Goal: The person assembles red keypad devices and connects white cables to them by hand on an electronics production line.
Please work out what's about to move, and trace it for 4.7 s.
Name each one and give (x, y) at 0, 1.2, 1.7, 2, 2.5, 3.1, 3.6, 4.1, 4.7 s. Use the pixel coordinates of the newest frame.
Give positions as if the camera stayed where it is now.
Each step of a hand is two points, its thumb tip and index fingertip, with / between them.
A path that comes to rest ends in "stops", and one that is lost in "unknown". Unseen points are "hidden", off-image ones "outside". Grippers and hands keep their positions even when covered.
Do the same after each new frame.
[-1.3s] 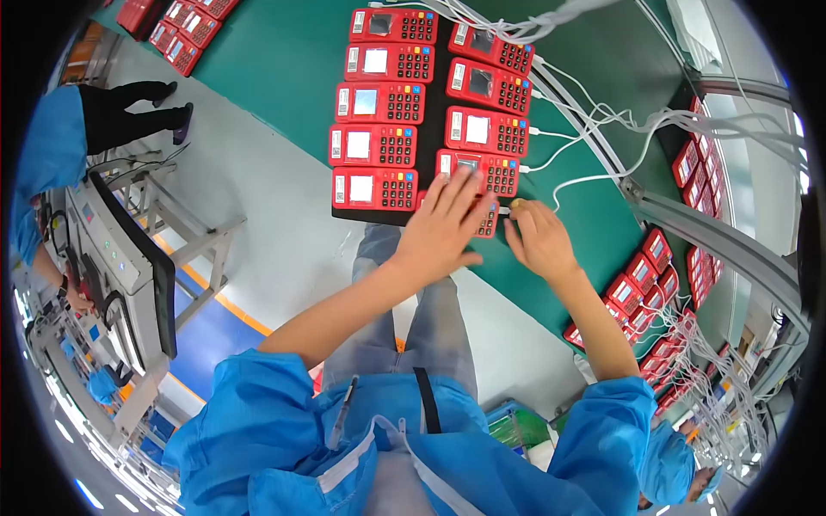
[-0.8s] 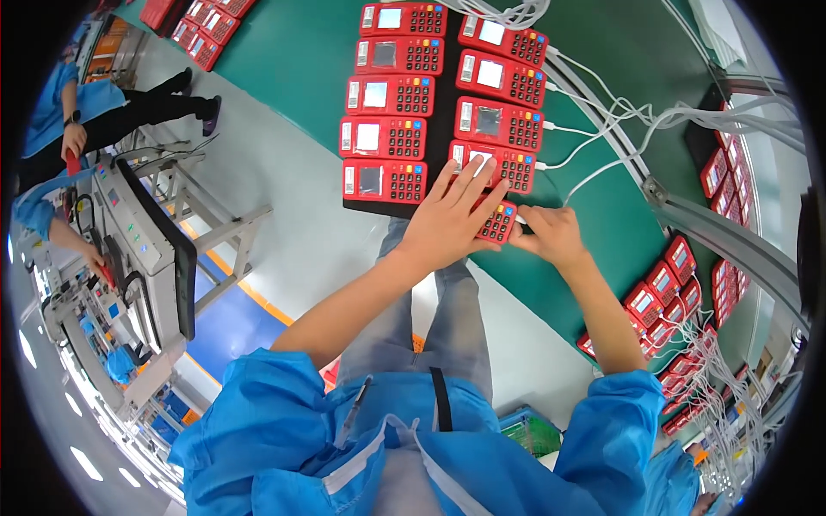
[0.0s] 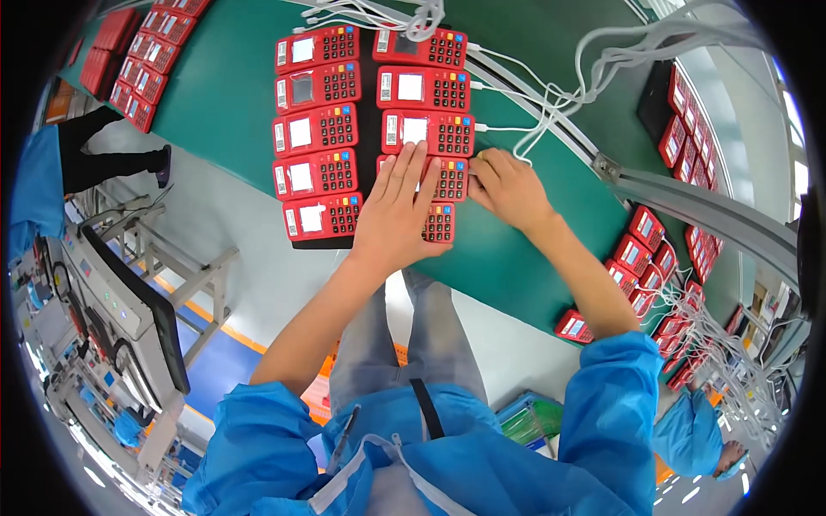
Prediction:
red keypad device: (315, 174) (315, 174) (315, 174) (315, 174) (267, 166) (620, 377) (666, 358) hidden hidden
white cable: (503, 90) (544, 93) hidden hidden hidden hidden hidden hidden hidden
white cable: (510, 59) (510, 59) (549, 68) (528, 54) hidden hidden hidden hidden hidden
left hand: (447, 239)/(438, 159) (448, 112)/(428, 68) (438, 91)/(426, 54) (345, 124)/(310, 108) (251, 164)/(248, 168) (553, 341)/(550, 322) (591, 313)/(587, 303) (438, 348)/(430, 339) (334, 290)/(335, 288)
right hand: (475, 180)/(476, 163) (465, 106)/(477, 94) (464, 65)/(474, 57) (496, 85)/(523, 41) (428, 356)/(436, 334) (624, 387)/(620, 375) (662, 365)/(658, 363) (573, 439)/(571, 428) (547, 406)/(549, 400)

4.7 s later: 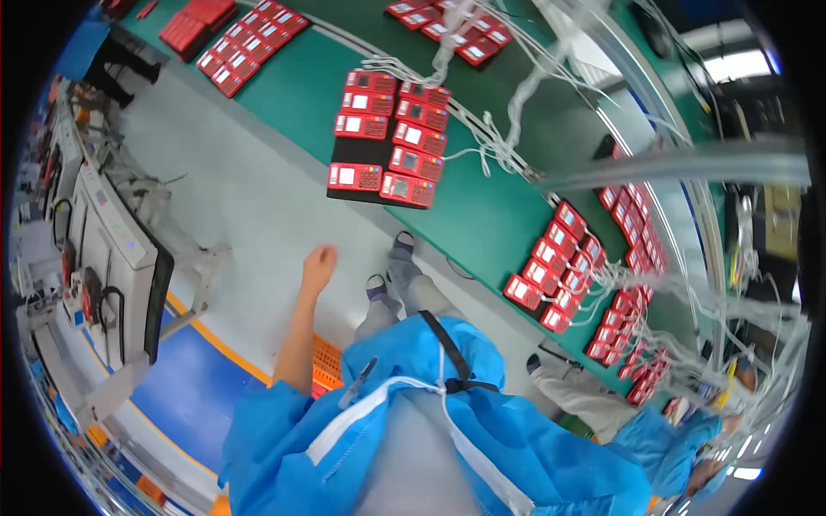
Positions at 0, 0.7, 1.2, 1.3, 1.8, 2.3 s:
left hand: (330, 255)/(331, 256) (342, 197)/(327, 179) (353, 191)/(327, 173) (353, 191)/(326, 173) (357, 133)/(323, 112) (359, 134)/(327, 105)
right hand: (506, 379)/(508, 377) (417, 204)/(441, 182) (420, 193)/(447, 173) (426, 181)/(452, 164) (423, 176)/(445, 155) (427, 154)/(446, 137)

